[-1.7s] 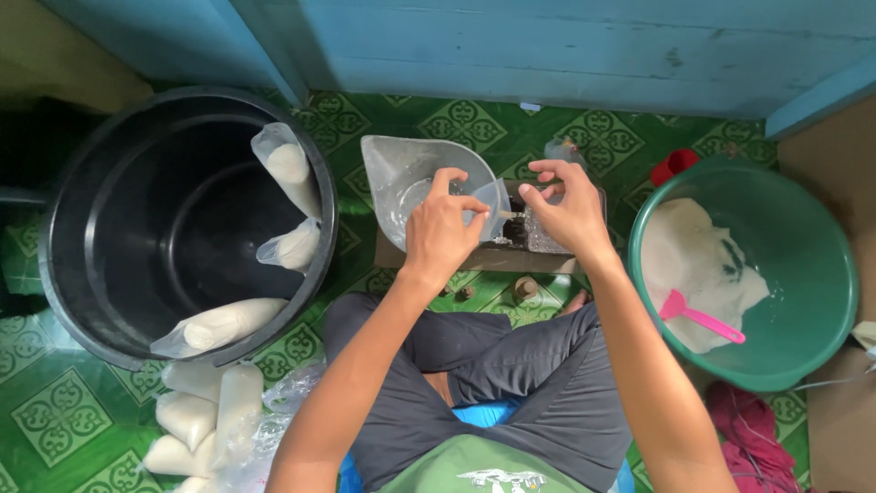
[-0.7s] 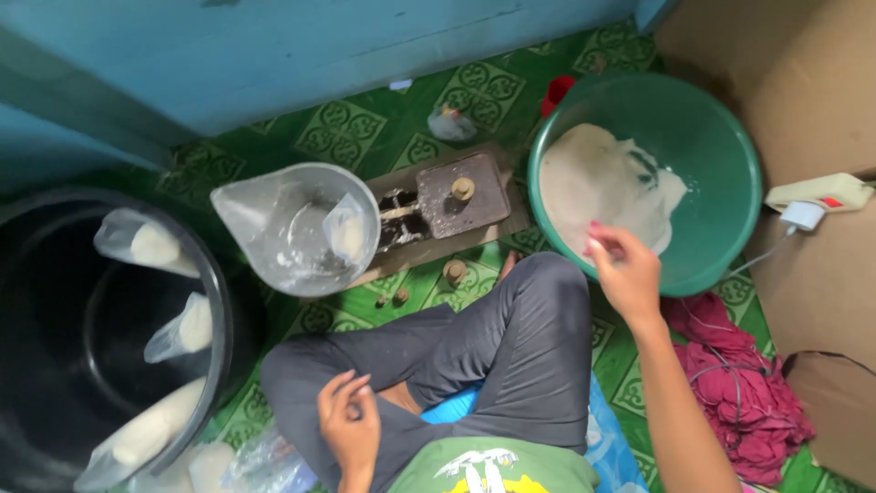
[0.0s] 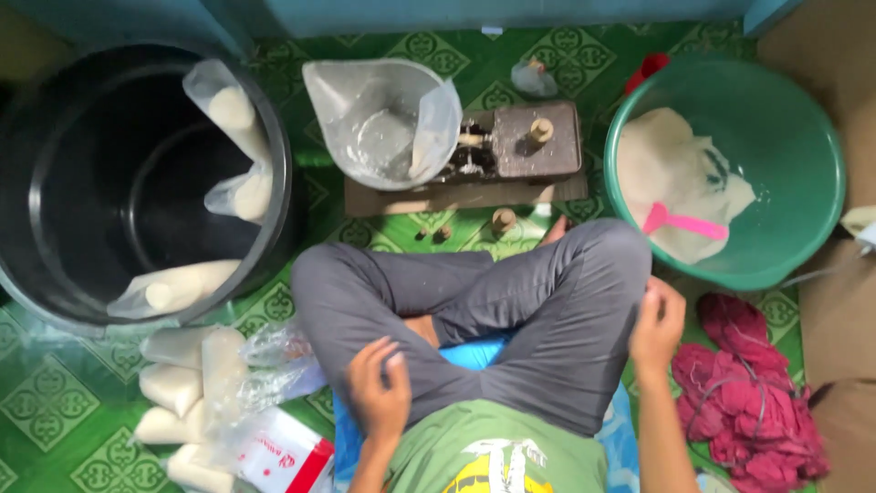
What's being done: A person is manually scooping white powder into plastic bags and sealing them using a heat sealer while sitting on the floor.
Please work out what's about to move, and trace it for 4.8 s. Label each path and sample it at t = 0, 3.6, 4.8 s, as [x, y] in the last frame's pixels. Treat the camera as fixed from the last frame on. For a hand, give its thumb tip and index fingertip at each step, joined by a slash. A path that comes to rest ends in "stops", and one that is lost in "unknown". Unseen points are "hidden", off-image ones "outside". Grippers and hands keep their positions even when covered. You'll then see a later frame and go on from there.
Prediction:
left hand: [398, 359]/[395, 347] [387, 383]/[385, 376] [281, 350]/[287, 344]
right hand: [647, 295]/[651, 284] outside/[860, 345] [686, 315]/[673, 313]

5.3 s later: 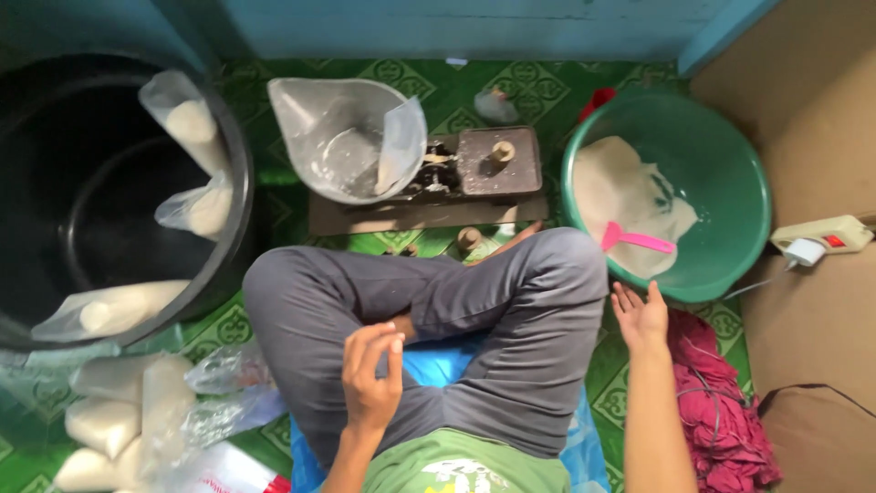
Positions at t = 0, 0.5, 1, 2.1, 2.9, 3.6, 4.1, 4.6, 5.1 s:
pink plastic scoop: [635, 240] [635, 240] [635, 240] [635, 240] [646, 237] [657, 173] [628, 142] [639, 172] [659, 205]
left hand: [397, 344]/[400, 339] [440, 322]/[438, 316] [456, 311]/[454, 304] [716, 351]/[745, 346] outside [482, 285]/[466, 258] stops
right hand: [654, 284]/[639, 286] [658, 273]/[660, 273] [671, 299]/[673, 299] [648, 297]/[654, 302] [657, 244]/[660, 251] [685, 198]/[671, 182] [643, 151]/[641, 148] [653, 185]/[656, 180] [667, 240]/[670, 225]

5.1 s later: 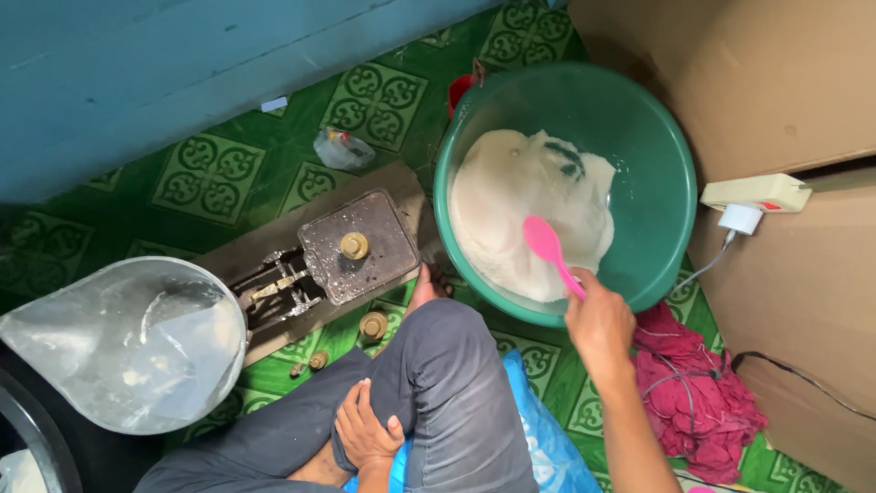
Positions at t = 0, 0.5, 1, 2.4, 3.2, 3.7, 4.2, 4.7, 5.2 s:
pink plastic scoop: [554, 255] [520, 234] [556, 257] [468, 387] [219, 407] [167, 404] [149, 410] [158, 403] [141, 412]
left hand: [393, 411]/[365, 382] [396, 412]/[366, 384] [397, 412]/[369, 383] [395, 432]/[365, 402] outside outside stops
right hand: [574, 297]/[575, 273] [537, 276]/[535, 251] [573, 294]/[578, 271] [514, 457]/[521, 407] [214, 476]/[220, 422] [147, 461]/[152, 416] [140, 463]/[125, 424] [134, 456]/[136, 407] [99, 471]/[111, 430]

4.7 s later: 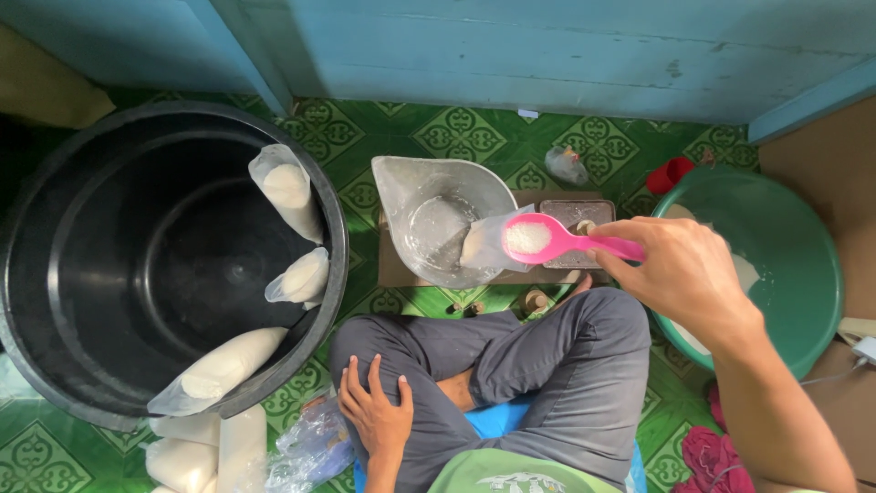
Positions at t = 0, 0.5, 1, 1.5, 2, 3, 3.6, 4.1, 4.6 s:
pink plastic scoop: [569, 242] [552, 244] [534, 252] [596, 247] [733, 255] [721, 298] [729, 306] [742, 313] [796, 305]
left hand: [402, 384]/[376, 359] [402, 383]/[376, 360] [402, 384]/[377, 361] [405, 382]/[380, 358] [399, 383]/[378, 361] [421, 378]/[402, 362] [412, 380]/[395, 362] [403, 381]/[386, 361] [415, 384]/[400, 364]
right hand: [604, 257]/[602, 232] [572, 257]/[575, 239] [554, 257]/[566, 258] [625, 260]/[631, 237] [770, 288]/[775, 274] [728, 336]/[725, 316] [741, 340]/[737, 323] [755, 348]/[750, 333] [821, 340]/[829, 316]

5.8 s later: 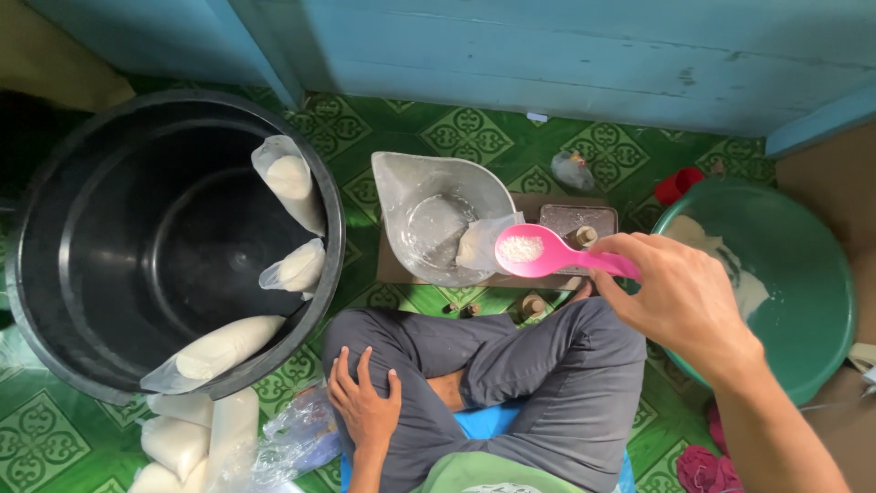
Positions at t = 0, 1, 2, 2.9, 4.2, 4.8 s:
pink plastic scoop: [565, 256] [525, 246] [569, 246] [735, 341] [714, 347] [714, 347]
right hand: [601, 274]/[599, 251] [544, 253]/[547, 239] [604, 261]/[607, 235] [754, 361]/[769, 354] [695, 309]/[682, 313] [519, 236]/[517, 207]

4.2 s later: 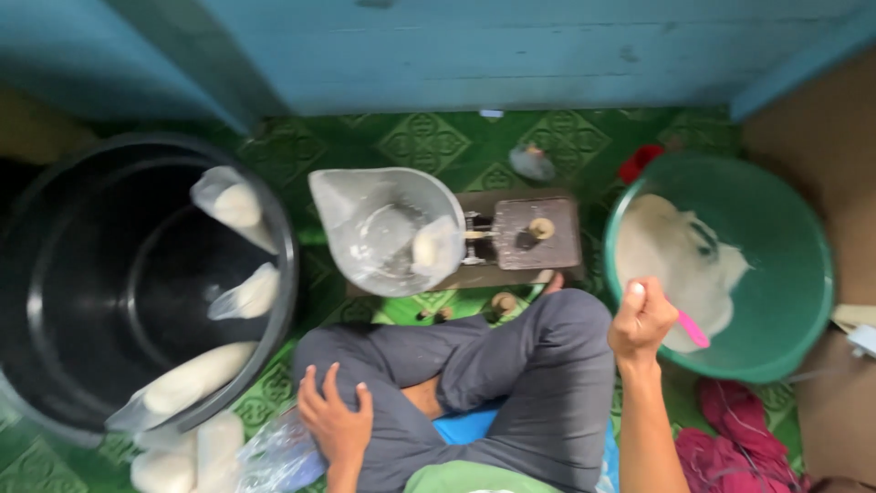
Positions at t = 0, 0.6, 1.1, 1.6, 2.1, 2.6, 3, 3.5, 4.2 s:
small clear plastic bag of white powder: [437, 246] [433, 256] [425, 258] [398, 337] [390, 376] [396, 373] [405, 375] [414, 373] [427, 384]
left hand: [360, 390]/[333, 368] [360, 398]/[332, 376] [351, 397]/[321, 378] [370, 444]/[312, 373] [402, 456]/[321, 393] [328, 433]/[334, 408] [354, 423]/[355, 409] [351, 416]/[349, 393] [451, 400]/[402, 344]
right hand: [636, 289]/[626, 295] [442, 238]/[435, 210] [411, 229]/[409, 222] [375, 310]/[376, 305] [362, 381]/[362, 372] [382, 385]/[375, 378] [391, 387]/[383, 383] [408, 375]/[394, 372] [360, 411]/[367, 412]

